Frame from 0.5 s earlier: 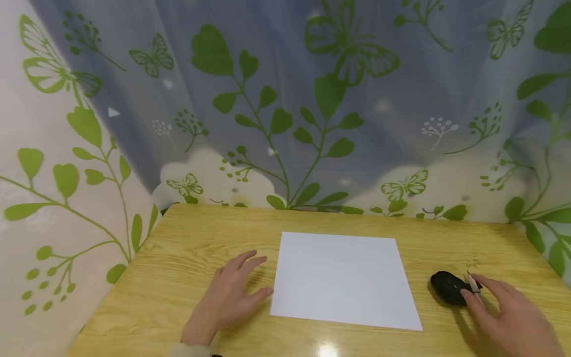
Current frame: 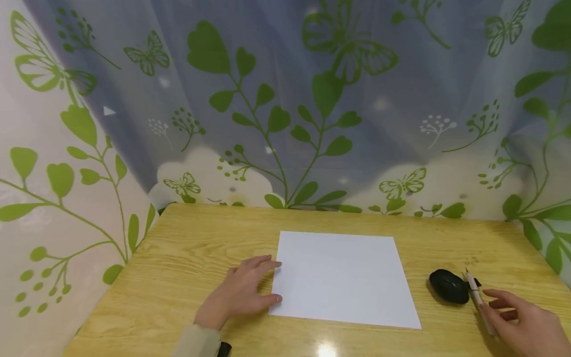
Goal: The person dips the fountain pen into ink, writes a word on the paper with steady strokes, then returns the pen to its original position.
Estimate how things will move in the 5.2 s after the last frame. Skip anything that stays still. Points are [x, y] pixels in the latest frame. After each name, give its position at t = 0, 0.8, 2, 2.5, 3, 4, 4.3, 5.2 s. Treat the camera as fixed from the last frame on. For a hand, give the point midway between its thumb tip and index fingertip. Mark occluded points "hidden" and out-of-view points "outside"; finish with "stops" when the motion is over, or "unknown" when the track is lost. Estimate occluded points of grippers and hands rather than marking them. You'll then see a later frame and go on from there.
beige pen: [480, 302] [478, 302] [471, 280] [461, 278] [458, 275] [487, 283] [491, 290] [483, 297]
right hand: [473, 292] [465, 294] [457, 272] [453, 273] [450, 272] [457, 270] [457, 272] [451, 282]

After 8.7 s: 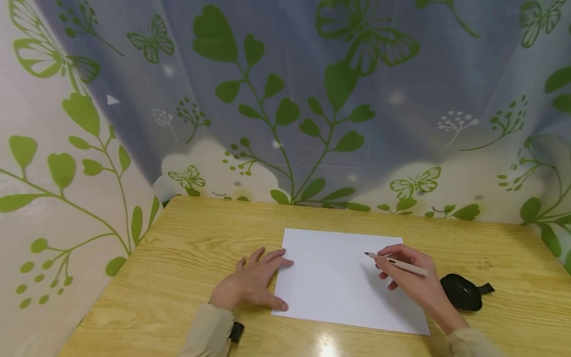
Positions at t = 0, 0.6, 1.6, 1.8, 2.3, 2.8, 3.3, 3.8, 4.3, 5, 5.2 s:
beige pen: [397, 264] [370, 257] [335, 249] [329, 248] [318, 248] [315, 248] [315, 248] [318, 249] [320, 249] [326, 250] [328, 250]
right hand: [371, 252] [349, 250] [318, 247] [313, 246] [302, 247] [301, 248] [302, 248] [303, 249] [307, 249] [312, 250] [313, 249]

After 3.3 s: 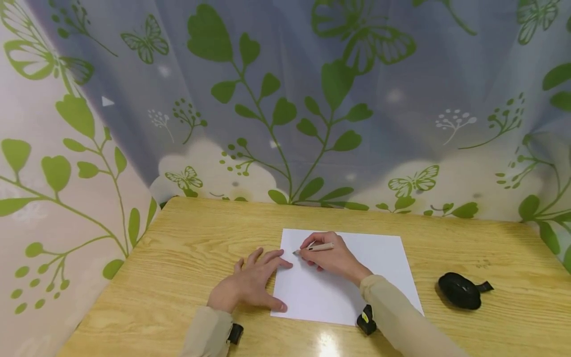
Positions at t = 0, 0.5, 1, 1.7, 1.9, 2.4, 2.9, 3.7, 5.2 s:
beige pen: [314, 248] [317, 248] [319, 249] [325, 250] [327, 250] [331, 251] [333, 251] [338, 251] [352, 254]
right hand: [300, 248] [302, 249] [305, 249] [310, 250] [311, 249] [314, 250] [317, 250] [322, 251] [335, 252]

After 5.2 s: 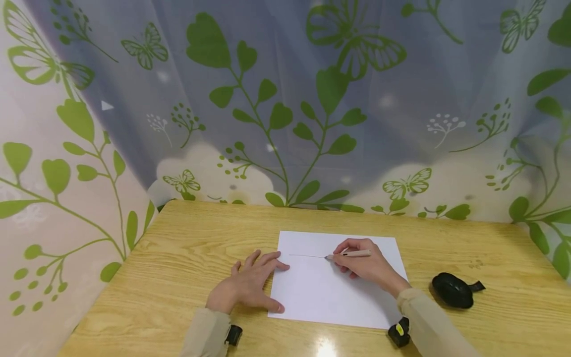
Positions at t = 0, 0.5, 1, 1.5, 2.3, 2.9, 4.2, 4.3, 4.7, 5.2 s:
beige pen: [348, 255] [353, 255] [357, 255] [363, 256] [370, 257] [375, 258] [390, 259] [391, 259] [394, 260] [398, 261]
right hand: [332, 253] [335, 253] [339, 253] [344, 253] [351, 254] [355, 255] [368, 256] [369, 256] [373, 257] [377, 258]

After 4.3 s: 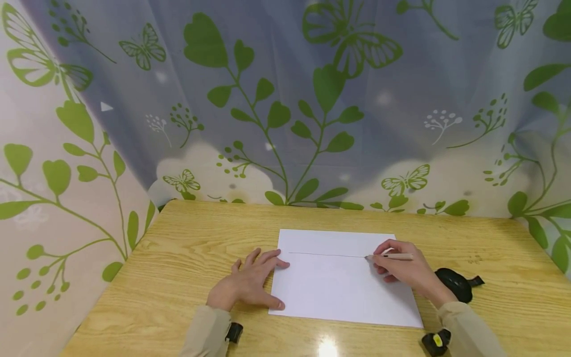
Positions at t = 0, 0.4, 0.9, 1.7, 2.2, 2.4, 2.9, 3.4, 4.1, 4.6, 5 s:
beige pen: [390, 256] [394, 257] [397, 257] [404, 260] [409, 260] [410, 260] [410, 260] [411, 260] [399, 255] [386, 250] [377, 245]
right hand: [368, 253] [372, 254] [376, 255] [383, 256] [386, 256] [386, 256] [387, 256] [387, 254] [375, 247] [364, 243] [357, 240]

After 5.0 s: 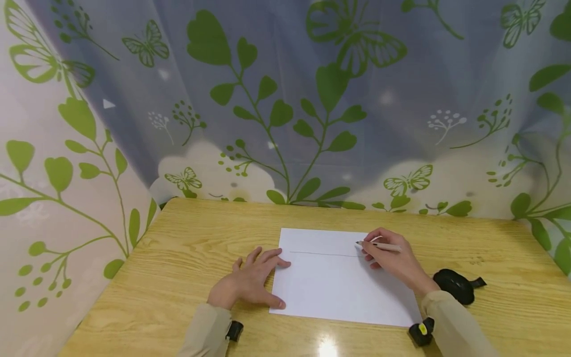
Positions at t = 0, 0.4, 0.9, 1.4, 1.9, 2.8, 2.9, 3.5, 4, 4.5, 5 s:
beige pen: [378, 245] [370, 240] [362, 231] [359, 230] [359, 230] [360, 231] [360, 231] [360, 234] [361, 235] [361, 238] [362, 241]
right hand: [358, 239] [353, 236] [345, 228] [343, 228] [343, 228] [343, 230] [343, 230] [343, 232] [344, 234] [344, 238] [344, 241]

